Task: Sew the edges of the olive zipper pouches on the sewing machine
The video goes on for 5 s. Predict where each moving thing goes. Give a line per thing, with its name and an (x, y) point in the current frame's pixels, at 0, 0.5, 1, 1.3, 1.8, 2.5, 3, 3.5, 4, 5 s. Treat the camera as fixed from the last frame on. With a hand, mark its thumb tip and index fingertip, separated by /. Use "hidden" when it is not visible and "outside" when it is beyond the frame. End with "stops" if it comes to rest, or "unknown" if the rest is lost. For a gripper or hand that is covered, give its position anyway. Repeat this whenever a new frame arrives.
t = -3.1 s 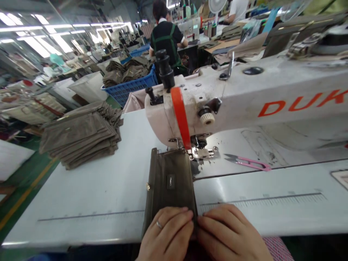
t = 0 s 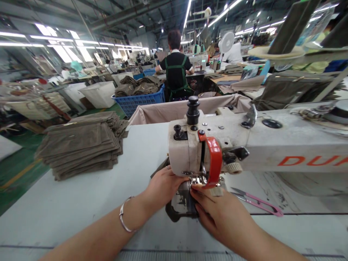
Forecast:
olive zipper pouch: (170, 170) (171, 176) (175, 198) (172, 203) (162, 216) (163, 213) (163, 188) (164, 174) (163, 182) (162, 173)
left hand: (185, 178)/(191, 179) (184, 184)/(190, 184) (169, 190)/(162, 182) (154, 197)/(142, 189) (137, 201)/(140, 189) (194, 242)/(201, 226) (192, 213)/(198, 201) (183, 198)/(190, 193) (192, 202)/(197, 199) (188, 186)/(191, 187)
right hand: (202, 204)/(191, 194) (202, 206)/(191, 198) (205, 208)/(193, 201) (207, 205)/(194, 201) (212, 219)/(193, 210) (212, 227)/(194, 218) (212, 211)/(193, 199) (212, 192)/(207, 193) (203, 204)/(194, 203) (201, 189)/(197, 189)

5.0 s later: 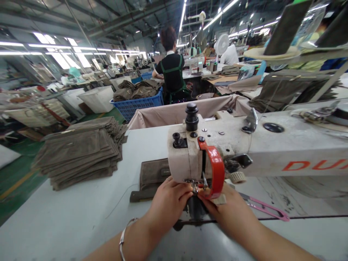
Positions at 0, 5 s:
olive zipper pouch: (163, 178) outside
right hand: (204, 194)/(199, 194) outside

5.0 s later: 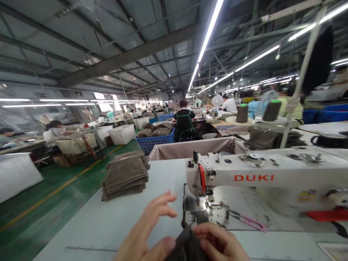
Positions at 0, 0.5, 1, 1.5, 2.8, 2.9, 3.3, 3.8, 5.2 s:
olive zipper pouch: (186, 248) outside outside outside outside outside outside (178, 214) (178, 213)
left hand: (174, 242)/(175, 221) (179, 232)/(182, 237) (182, 243)/(181, 220) outside/(200, 243) (188, 239)/(185, 236) (188, 239)/(184, 237) (186, 238)/(183, 239) (194, 198)/(195, 198) (201, 241)/(202, 211)
right hand: (199, 245)/(195, 237) outside outside outside (209, 252)/(212, 257) (208, 251)/(211, 256) outside (206, 225)/(203, 227) (223, 229)/(212, 230)

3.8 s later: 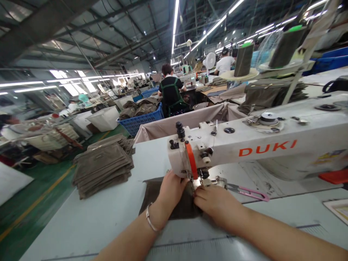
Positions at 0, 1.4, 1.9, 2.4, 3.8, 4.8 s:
olive zipper pouch: (170, 197) (168, 199) (169, 199) (168, 198) (168, 191) (167, 185)
left hand: (186, 176)/(187, 176) (197, 221)/(196, 191) (202, 227)/(201, 205) (192, 209)/(202, 198) (194, 203)/(201, 195) (184, 203)/(198, 196)
right hand: (200, 203)/(198, 205) (220, 207)/(207, 211) (210, 192)/(208, 193) (208, 223)/(200, 223) (207, 215)/(199, 219) (212, 195)/(213, 195)

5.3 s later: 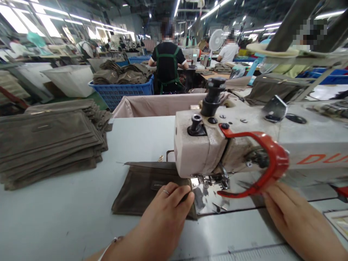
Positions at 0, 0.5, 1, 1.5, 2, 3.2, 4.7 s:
right hand: (265, 202)/(256, 189) (217, 193)/(203, 184) (222, 198)/(206, 190) (220, 197)/(205, 188) (218, 195)/(206, 186) (220, 195)/(204, 189) (217, 195)/(205, 188)

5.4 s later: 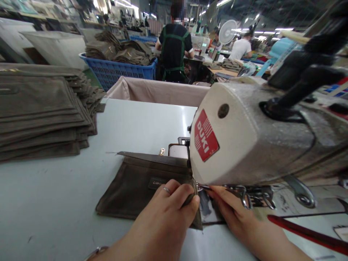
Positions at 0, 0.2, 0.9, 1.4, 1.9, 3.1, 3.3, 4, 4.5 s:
left hand: (190, 221)/(199, 204) (188, 221)/(200, 205) (188, 222)/(200, 203) (187, 223)/(200, 203) (189, 221)/(201, 201) (185, 219)/(200, 206) (185, 217)/(200, 206) (183, 213)/(200, 205) (181, 211)/(198, 206)
right hand: (221, 197)/(211, 189) (220, 197)/(209, 190) (219, 197)/(209, 193) (221, 198)/(209, 189) (220, 201)/(206, 192) (221, 196)/(207, 185) (220, 198)/(207, 187) (224, 195)/(213, 188) (241, 217)/(227, 206)

